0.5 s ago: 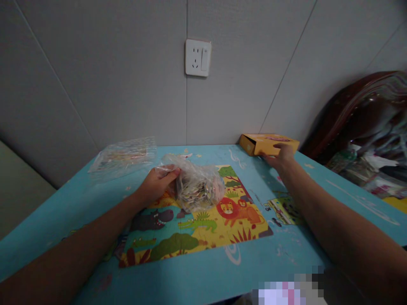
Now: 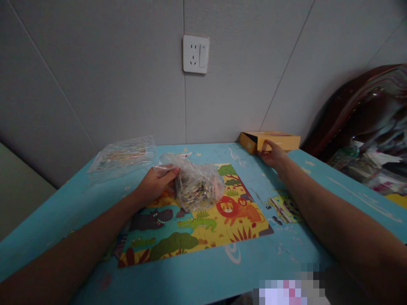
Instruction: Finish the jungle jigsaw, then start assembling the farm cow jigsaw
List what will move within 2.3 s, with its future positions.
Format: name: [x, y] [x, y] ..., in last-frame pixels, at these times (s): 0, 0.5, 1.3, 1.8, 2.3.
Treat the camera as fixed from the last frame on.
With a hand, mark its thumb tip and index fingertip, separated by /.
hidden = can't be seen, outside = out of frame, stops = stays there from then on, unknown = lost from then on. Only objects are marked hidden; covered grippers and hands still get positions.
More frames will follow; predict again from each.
yellow puzzle box: [269, 142] [268, 141] [268, 143] [256, 145] [246, 143]
right hand: [265, 139]/[268, 142] [265, 138]/[280, 136] [259, 152]/[259, 141] [241, 153]/[237, 146] [255, 151]/[263, 141]

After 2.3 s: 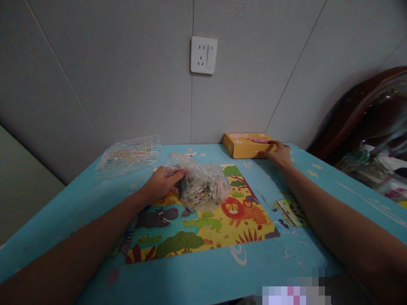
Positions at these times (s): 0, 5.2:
yellow puzzle box: [251, 145] [185, 147]
clear plastic puzzle bag: [200, 182] [166, 177]
farm cow jigsaw pieces: [205, 187] [172, 187]
left hand: [187, 172]/[188, 181] [166, 156]/[165, 156]
right hand: [260, 152]/[268, 143] [210, 166]/[211, 162]

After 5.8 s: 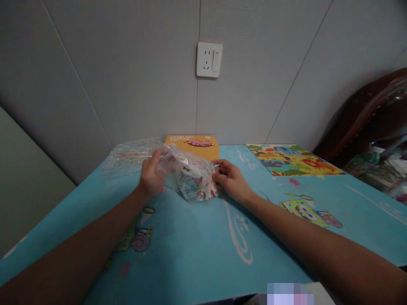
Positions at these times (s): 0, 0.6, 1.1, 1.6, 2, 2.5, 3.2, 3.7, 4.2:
clear plastic puzzle bag: [189, 175] [189, 182] [195, 189] [195, 186] [198, 190] [197, 188] [199, 190] [203, 196] [207, 200]
farm cow jigsaw pieces: [196, 182] [196, 184] [199, 188] [191, 185] [190, 189] [183, 189] [185, 190] stops
left hand: [160, 149]/[170, 153] [180, 163]/[182, 162] [186, 176]/[181, 178] [179, 165]/[178, 168] [190, 181]/[196, 177] [179, 164]/[180, 172] [183, 167]/[181, 175] [190, 168]/[188, 175] [193, 171]/[192, 165]
right hand: [212, 176]/[210, 166] [217, 167]/[214, 165] [221, 173]/[214, 170] [221, 168]/[225, 168] [221, 201]/[205, 195] [224, 185]/[217, 188] [215, 187]/[216, 190] [210, 185]/[212, 190] [208, 180]/[204, 184]

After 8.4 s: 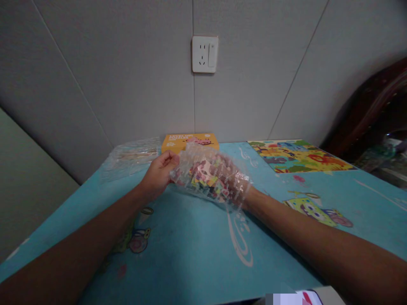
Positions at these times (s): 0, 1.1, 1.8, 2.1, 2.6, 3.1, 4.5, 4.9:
clear plastic puzzle bag: [209, 175] [155, 152] [198, 147] [208, 151] [207, 148] [212, 151] [211, 149] [208, 156]
farm cow jigsaw pieces: [207, 175] [208, 183] [191, 201] [188, 210] [193, 222] stops
flat empty clear plastic bags: [132, 158] [132, 158] [132, 158] [132, 158] [132, 158] [131, 155] [201, 155] [203, 159]
left hand: [183, 158]/[177, 164] [127, 139]/[124, 139] [174, 154]/[169, 155] [191, 164]/[189, 163] [189, 174]/[188, 175] [148, 164]/[144, 160] [181, 160]/[175, 150] [176, 155]/[172, 147]
right hand: [212, 170]/[215, 157] [209, 176]/[210, 157] [194, 190]/[196, 173] [194, 187]/[196, 176] [214, 160]/[210, 168] [220, 157]/[220, 162] [220, 162]/[223, 158] [219, 165]/[222, 156]

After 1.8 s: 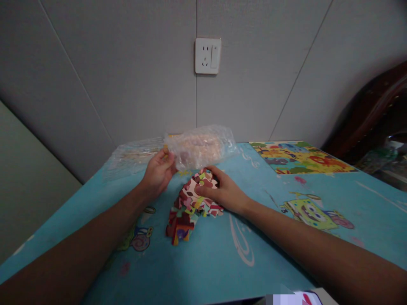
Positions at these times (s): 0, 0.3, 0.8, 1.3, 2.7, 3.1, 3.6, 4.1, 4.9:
clear plastic puzzle bag: [200, 147] [210, 152] [209, 148] [214, 152] [213, 149] [210, 157] [204, 148] [210, 144] [200, 157]
farm cow jigsaw pieces: [194, 201] [191, 210] [196, 221] stops
flat empty clear plastic bags: [134, 156] [134, 156] [134, 156] [134, 154] [204, 156] [207, 159] [201, 151] [207, 148] [197, 158]
left hand: [177, 154]/[171, 155] [193, 165]/[191, 163] [191, 174]/[190, 175] [150, 164]/[146, 160] [184, 160]/[177, 150] [179, 155]/[174, 147] [173, 151]/[154, 129] [176, 157]/[176, 147] [175, 161]/[173, 161]
right hand: [196, 190]/[198, 173] [196, 187]/[198, 176] [216, 160]/[212, 168] [221, 158]/[221, 163] [222, 163]/[225, 158] [222, 166]/[224, 156] [222, 160]/[228, 148] [237, 151]/[236, 143] [228, 158]/[226, 158]

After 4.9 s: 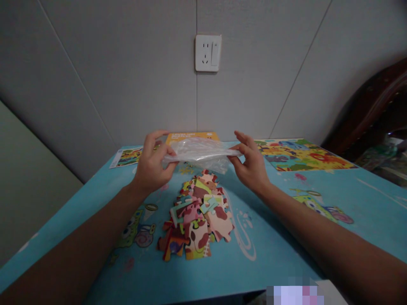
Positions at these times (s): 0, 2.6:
clear plastic puzzle bag: [201, 154] [296, 155]
flat empty clear plastic bags: [200, 154] [296, 155]
right hand: [229, 155]/[227, 155] [314, 168]/[322, 163]

